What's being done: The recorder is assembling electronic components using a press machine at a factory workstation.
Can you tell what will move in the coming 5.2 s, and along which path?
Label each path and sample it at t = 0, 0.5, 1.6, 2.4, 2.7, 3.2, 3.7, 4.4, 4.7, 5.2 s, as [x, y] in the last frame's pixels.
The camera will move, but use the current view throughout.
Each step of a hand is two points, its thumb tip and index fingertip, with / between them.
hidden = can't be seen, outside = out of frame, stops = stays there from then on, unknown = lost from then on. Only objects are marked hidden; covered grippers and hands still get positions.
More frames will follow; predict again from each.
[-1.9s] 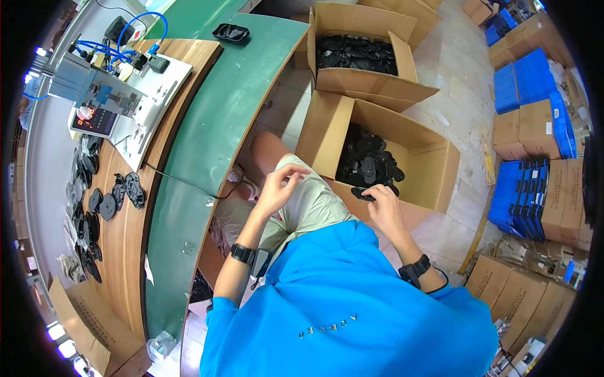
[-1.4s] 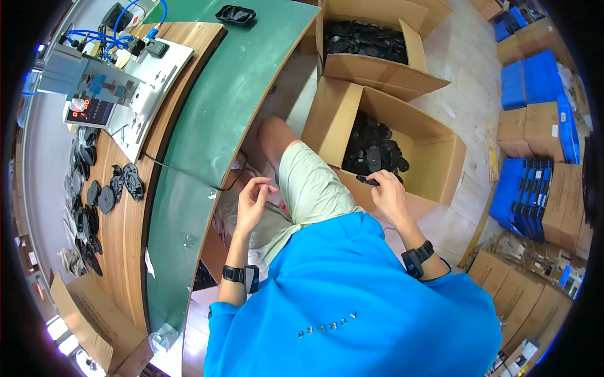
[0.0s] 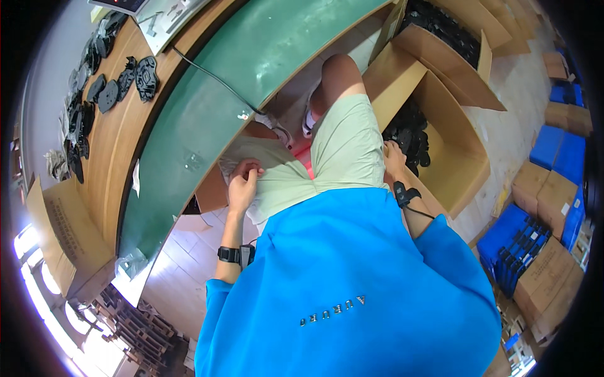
black oval plastic part: [146, 78] [146, 78] [146, 78] [146, 78] [146, 78] [146, 78] [146, 78] [155, 82] [166, 74] outside
black oval plastic part: [126, 76] [126, 76] [126, 76] [126, 76] [126, 76] [126, 76] [126, 76] [134, 91] [133, 99] [137, 95]
left hand: [253, 167]/[257, 163] [244, 176]/[248, 172] [259, 194]/[263, 190] [289, 186]/[288, 185] [289, 182]/[287, 183] [288, 179]/[287, 178] [271, 200]/[274, 193] [145, 99]/[130, 88] [147, 101]/[135, 98] [143, 102]/[132, 96]
right hand: [380, 148]/[383, 141] [393, 161]/[394, 157] [397, 168]/[400, 166] [398, 172]/[403, 167] [399, 172]/[403, 167] [398, 172]/[402, 168] [408, 149]/[408, 145] [172, 99]/[148, 88] [185, 72]/[160, 76] outside

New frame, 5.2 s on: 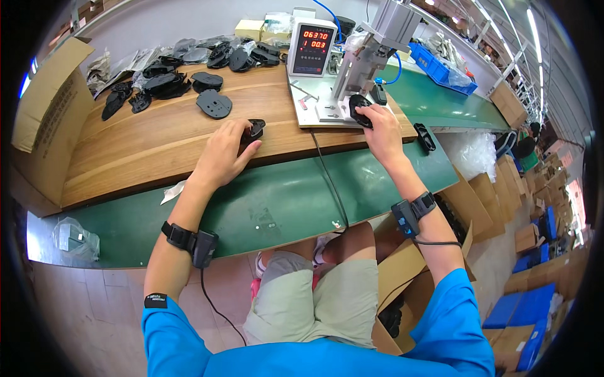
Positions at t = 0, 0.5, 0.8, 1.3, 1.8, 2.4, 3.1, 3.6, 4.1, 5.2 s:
black oval plastic part: [360, 109] [361, 109] [358, 110] [356, 110] [363, 112] [360, 111] [356, 110] [365, 105] [424, 273] hidden
black oval plastic part: [251, 132] [251, 131] [253, 132] [246, 133] [245, 132] [240, 133] [260, 125] [346, 113] [356, 111] [358, 110]
left hand: [253, 142]/[249, 127] [248, 146]/[249, 125] [247, 152]/[252, 129] [239, 157]/[248, 133] [237, 153]/[246, 129] [239, 138]/[244, 123] [246, 134]/[257, 113] [333, 137]/[353, 121] [347, 133]/[367, 120] [339, 138]/[351, 107]
right hand: [369, 123]/[361, 109] [370, 125]/[359, 111] [369, 125]/[361, 117] [359, 128]/[357, 119] [364, 127]/[362, 122] [369, 115]/[360, 108] [356, 123]/[353, 118] [369, 121]/[367, 112] [419, 284]/[422, 274] [354, 127]/[352, 108]

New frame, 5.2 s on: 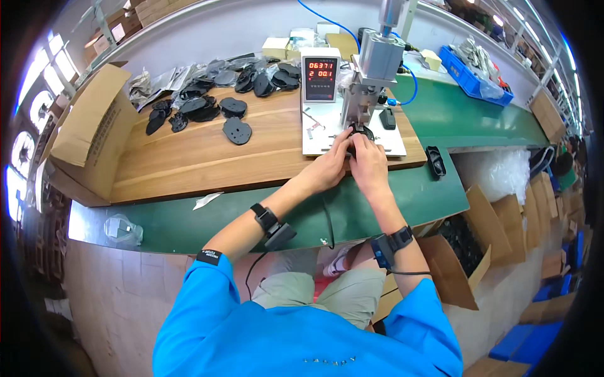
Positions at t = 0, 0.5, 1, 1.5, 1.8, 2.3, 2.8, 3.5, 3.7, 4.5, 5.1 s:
black oval plastic part: [360, 139] [354, 131] [359, 141] [359, 141] [359, 141] [359, 141] [359, 141] [418, 269] hidden hidden hidden
black oval plastic part: [237, 131] [237, 131] [237, 131] [237, 131] [237, 131] [237, 131] [253, 138] [252, 168] [277, 177] [340, 217] [361, 150]
black oval plastic part: [233, 106] [233, 106] [233, 106] [233, 106] [233, 106] [233, 106] [233, 106] [233, 106] [233, 106] [233, 106] [220, 96]
open cardboard box of black parts: [392, 306] [392, 306] [392, 306] [412, 325] [409, 321] [401, 316] [385, 286] stops
left hand: [341, 164]/[352, 136] [287, 168]/[294, 142] [238, 166]/[241, 143] [239, 178]/[241, 157] [241, 177]/[241, 156] [241, 175]/[241, 152] [256, 160]/[253, 142] [244, 163]/[244, 167] [266, 173]/[268, 172] [246, 132]/[247, 122] [222, 108]/[219, 113]
right hand: [355, 154]/[353, 138] [335, 152]/[334, 145] [358, 193]/[368, 176] [378, 311]/[393, 311] [379, 307]/[395, 303] [374, 291]/[386, 285] [361, 188]/[370, 161] [417, 274]/[421, 269] [389, 313]/[394, 309] [344, 235]/[343, 211] [370, 171]/[364, 152]

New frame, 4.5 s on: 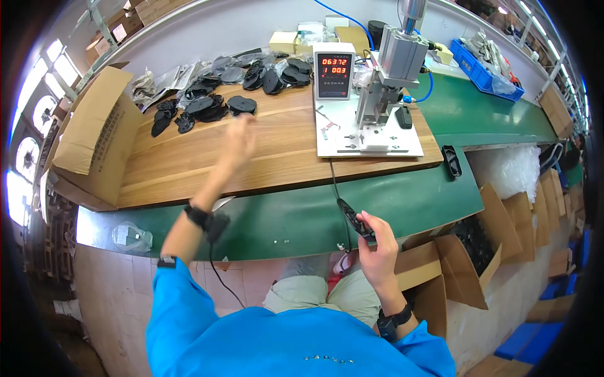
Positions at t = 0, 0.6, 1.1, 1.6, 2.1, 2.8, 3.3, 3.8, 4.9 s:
black oval plastic part: [357, 222] [377, 150] [374, 139] [373, 139] [375, 139] [373, 138] [373, 138] [420, 270] hidden
black oval plastic part: [242, 105] [223, 96] [264, 156] [266, 156] [268, 164] [263, 163] [291, 162] [374, 137] [373, 139]
left hand: [252, 133]/[253, 123] [226, 109]/[224, 114] [251, 160]/[243, 165] [268, 179]/[265, 159] [272, 186]/[266, 167] [264, 177]/[259, 164] [288, 180]/[295, 164] [363, 158]/[380, 146] [365, 154]/[377, 139]
right hand: [361, 239]/[359, 216] [385, 171]/[380, 153] [380, 155]/[375, 141] [377, 156]/[372, 144] [380, 156]/[374, 143] [378, 160]/[373, 144] [378, 156]/[372, 143] [417, 276]/[422, 263] [403, 209]/[411, 183]

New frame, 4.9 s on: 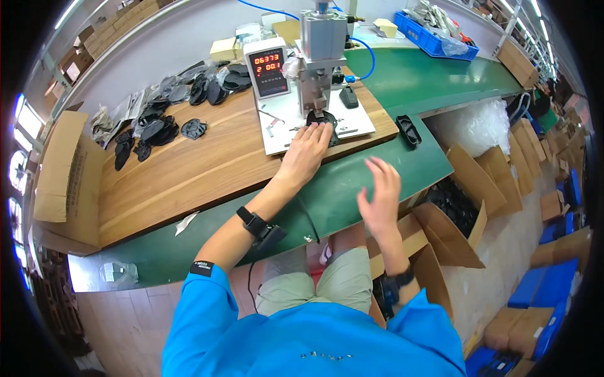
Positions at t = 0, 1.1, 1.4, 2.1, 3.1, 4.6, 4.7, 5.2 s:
black oval plastic part: [322, 126] [321, 127] [320, 128] [413, 263] hidden hidden hidden hidden
black oval plastic part: [193, 129] [228, 157] [234, 173] [325, 125] [322, 125] stops
black oval plastic part: hidden hidden hidden hidden hidden [185, 124] [171, 120] [183, 183]
left hand: [317, 143]/[326, 125] [244, 183]/[241, 161] [237, 191]/[244, 171] [316, 148]/[335, 129] [315, 149]/[331, 128] [186, 122]/[186, 118] [169, 121]/[166, 116] [198, 195]/[185, 178]
right hand: [366, 190]/[368, 162] [332, 146]/[327, 134] [331, 144]/[324, 134] [412, 271]/[417, 265] [394, 232]/[396, 223] [342, 150]/[338, 135] [341, 149]/[337, 135] [337, 145]/[333, 134]

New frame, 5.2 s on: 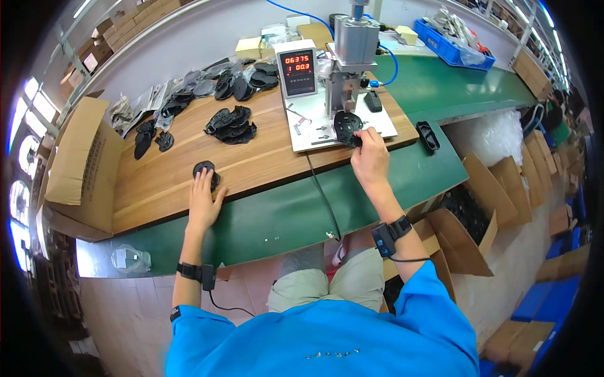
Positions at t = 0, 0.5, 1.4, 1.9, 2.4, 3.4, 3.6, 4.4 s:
black oval plastic part: [348, 128] [406, 207] [408, 294] hidden hidden hidden hidden hidden
black oval plastic part: [206, 175] [289, 182] [347, 124] [345, 125] [349, 128] [345, 129] [344, 131] [424, 298]
black oval plastic part: hidden hidden hidden hidden hidden [223, 138] [243, 166] [345, 125]
left hand: [220, 188]/[208, 170] [282, 207]/[297, 187] [346, 145]/[355, 127] [336, 150]/[354, 124] [322, 146]/[327, 122] [226, 153]/[222, 133] [235, 180]/[240, 161] [341, 143]/[353, 128]
right hand: [361, 147]/[357, 135] [405, 219]/[415, 211] [404, 292]/[408, 291] [390, 219]/[395, 202] [357, 145]/[353, 130] [348, 142]/[346, 135] [348, 140]/[347, 136] [421, 287]/[425, 285]

